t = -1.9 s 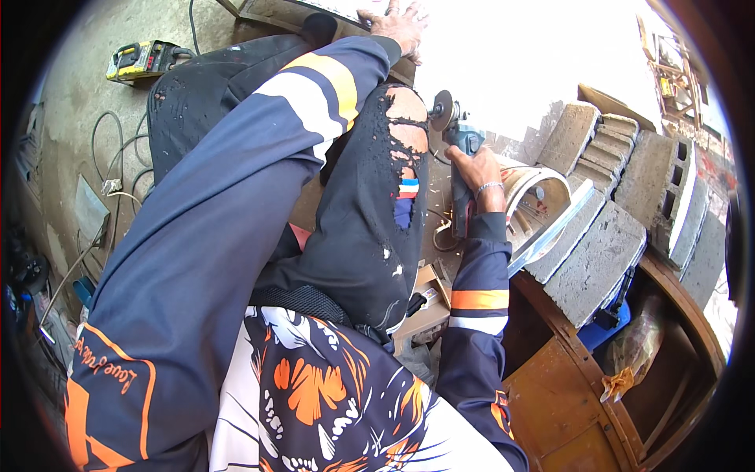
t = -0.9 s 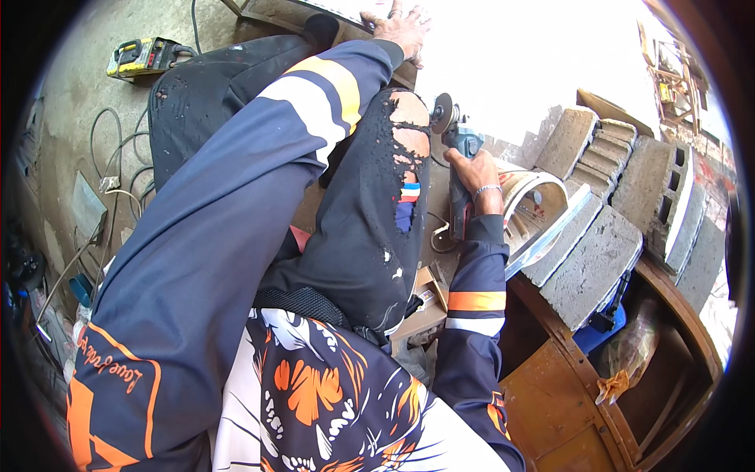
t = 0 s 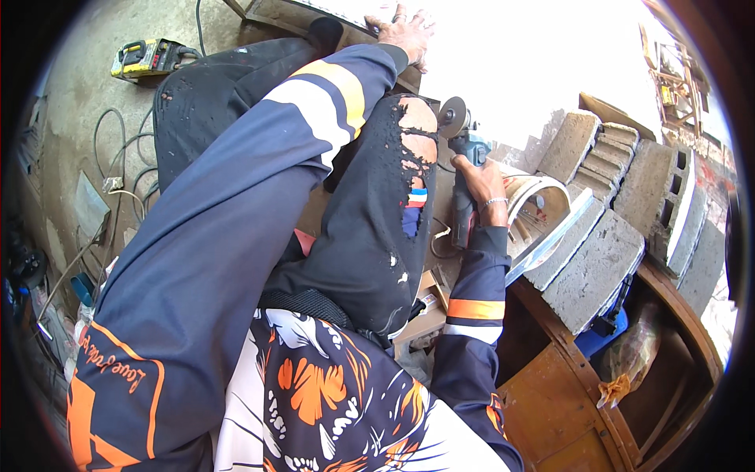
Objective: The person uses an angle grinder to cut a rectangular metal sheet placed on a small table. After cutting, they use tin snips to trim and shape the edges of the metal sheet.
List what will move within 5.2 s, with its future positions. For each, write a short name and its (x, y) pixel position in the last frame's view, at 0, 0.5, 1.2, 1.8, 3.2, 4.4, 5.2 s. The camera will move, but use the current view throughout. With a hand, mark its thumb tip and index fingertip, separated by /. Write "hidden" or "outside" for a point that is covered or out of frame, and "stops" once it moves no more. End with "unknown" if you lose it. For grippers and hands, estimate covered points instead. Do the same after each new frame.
angle grinder: (467, 153) (515, 220) (501, 283) (529, 302) outside (100, 54) (213, 146)
galvanized metal sheet: (490, 59) (489, 75) (493, 73) (501, 73) (490, 60) stops
left hand: (412, 51)/(408, 33) (420, 69)/(431, 31) (426, 65)/(429, 57) (413, 69)/(430, 63) (431, 19)/(417, 14) (143, 64)/(136, 63) (231, 172)/(224, 167)
right hand: (459, 161)/(471, 171) (517, 207)/(508, 212) (533, 302)/(508, 269) (546, 328)/(538, 292) (511, 149)/(498, 129) (510, 140)/(498, 122) (451, 132)/(448, 123)

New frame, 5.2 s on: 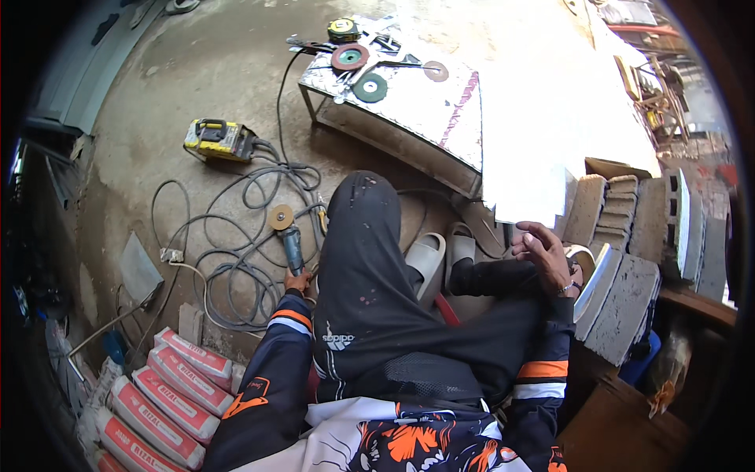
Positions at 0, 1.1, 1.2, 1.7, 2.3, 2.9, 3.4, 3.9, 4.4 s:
galvanized metal sheet: (525, 159) (525, 159) (525, 159) (523, 168) (527, 170) (532, 174) (501, 164) (494, 169) (502, 155)
thin white stick: hidden (529, 234) (532, 240) (554, 261) (550, 255) (551, 233) hidden hidden hidden
left hand: (310, 271)/(302, 265) (284, 212)/(275, 216) (304, 161)/(297, 160) (471, 167)/(448, 172) (418, 160)/(411, 161) (490, 240)/(470, 246) (453, 203)/(450, 211) (421, 171)/(418, 178) (382, 85)/(359, 75)
right hand: (528, 237)/(520, 229) (536, 240)/(530, 236) (536, 242)/(530, 239) (538, 250)/(533, 247) (533, 250)/(529, 247) (534, 233)/(532, 232) (531, 238)/(529, 238) (527, 230)/(523, 229) (514, 224)/(512, 226)

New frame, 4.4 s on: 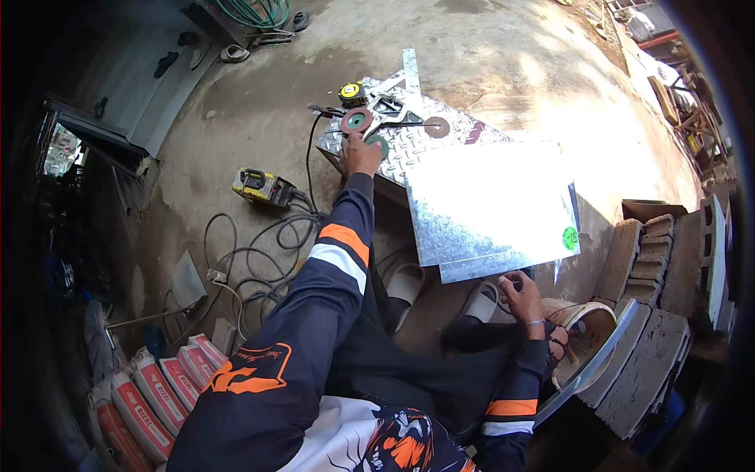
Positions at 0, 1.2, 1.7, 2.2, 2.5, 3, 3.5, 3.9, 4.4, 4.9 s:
galvanized metal sheet: (492, 210) (492, 210) (492, 210) (492, 210) (492, 210) (492, 210) (491, 217) (483, 208) (505, 218) (506, 214)
locking C-clamp pliers: (380, 118) (406, 108) (377, 124) (522, 268) (567, 317) (569, 325) (513, 299) (470, 312) (474, 308) (473, 306)
thin white stick: hidden hidden hidden hidden (572, 277) (495, 240) (444, 219) hidden hidden hidden
left hand: (382, 146)/(363, 137) (404, 123)/(401, 116) (370, 125)/(389, 123) (497, 298)/(508, 250) (536, 321)/(551, 282) (536, 324)/(548, 312) (447, 227)/(444, 211) (431, 216)/(400, 213) (450, 218)/(404, 203) (450, 214)/(407, 197)
right hand: (503, 280)/(505, 281) (493, 274)/(500, 272) (490, 276)/(499, 272) (505, 269)/(496, 261) (555, 312)/(545, 279) (553, 324)/(547, 304) (490, 308)/(488, 306) (460, 327)/(462, 328) (465, 323)/(473, 314) (461, 321)/(468, 309)

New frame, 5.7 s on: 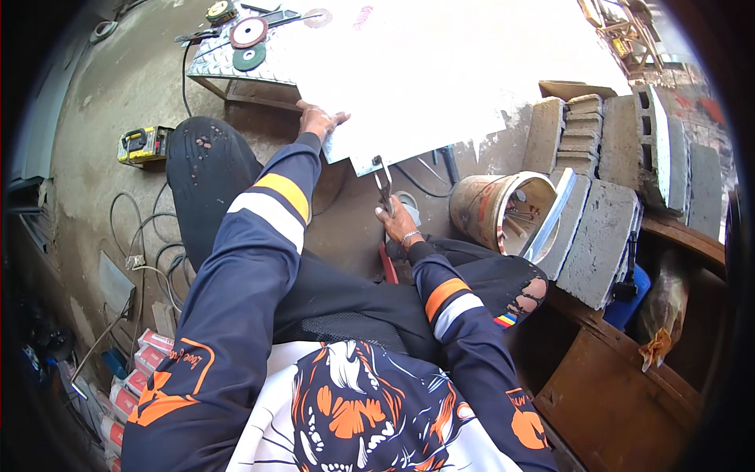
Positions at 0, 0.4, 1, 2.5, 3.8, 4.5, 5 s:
galvanized metal sheet: (401, 100) (420, 98) (415, 96) (441, 110) stops
locking C-clamp pliers: (386, 195) (389, 192) (381, 187) (374, 119) (364, 71) (392, 87) (426, 130)
left hand: (346, 115)/(307, 107) (359, 111)/(311, 94) (361, 107)/(313, 92) (389, 65)/(387, 89) (390, 61)/(398, 93) (424, 85)/(420, 106) (451, 141)/(444, 153)
right hand: (377, 210)/(384, 199) (380, 206)/(388, 200) (376, 200)/(384, 200) (397, 183)/(412, 165) (407, 181)/(381, 207) (390, 186)/(407, 170) (399, 190)/(397, 182)

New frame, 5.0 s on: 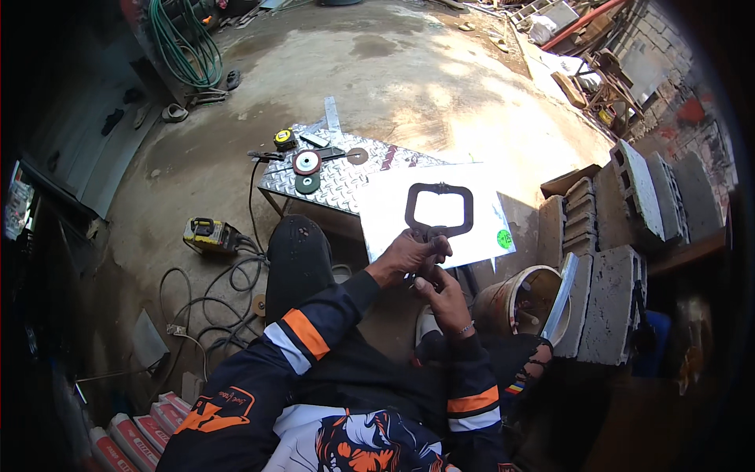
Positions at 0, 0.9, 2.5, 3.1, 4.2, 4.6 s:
locking C-clamp pliers: (432, 236) (462, 249) (428, 305) (412, 297) (414, 297) (415, 291)
left hand: (445, 238)/(446, 251) (444, 263)/(451, 253) (395, 239)/(373, 199) stops
right hand: (417, 281)/(416, 277) (430, 277)/(431, 265) (421, 319)/(426, 316) (404, 306)/(412, 308) (411, 305)/(419, 304) (414, 303)/(425, 302)

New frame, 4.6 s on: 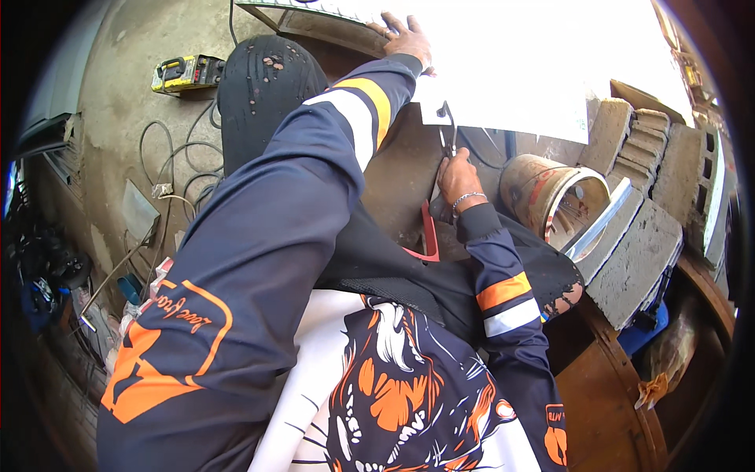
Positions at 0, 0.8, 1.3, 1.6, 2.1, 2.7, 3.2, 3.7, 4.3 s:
galvanized metal sheet: (501, 71) (496, 61) (496, 62) (496, 61) (494, 59) (490, 51) (494, 54) (506, 54) (500, 58)
locking C-clamp pliers: (449, 144) (451, 136) (447, 138) (441, 139) (440, 141) (442, 131) (450, 130) (480, 136) (463, 140)
left hand: (434, 70)/(407, 15) (428, 151)/(427, 143) (437, 183)/(448, 175) (437, 178)/(440, 177) (436, 172)/(436, 176) (431, 188)/(434, 182) (428, 161)/(430, 159) (452, 147)/(452, 139) (432, 59)/(441, 33)
right hand: (445, 159)/(458, 161) (447, 140)/(453, 143) (432, 149)/(450, 150) (428, 153)/(447, 157) (429, 155)/(443, 158) (425, 144)/(444, 150) (436, 140)/(451, 147) (462, 144)/(459, 152) (452, 151)/(455, 148)

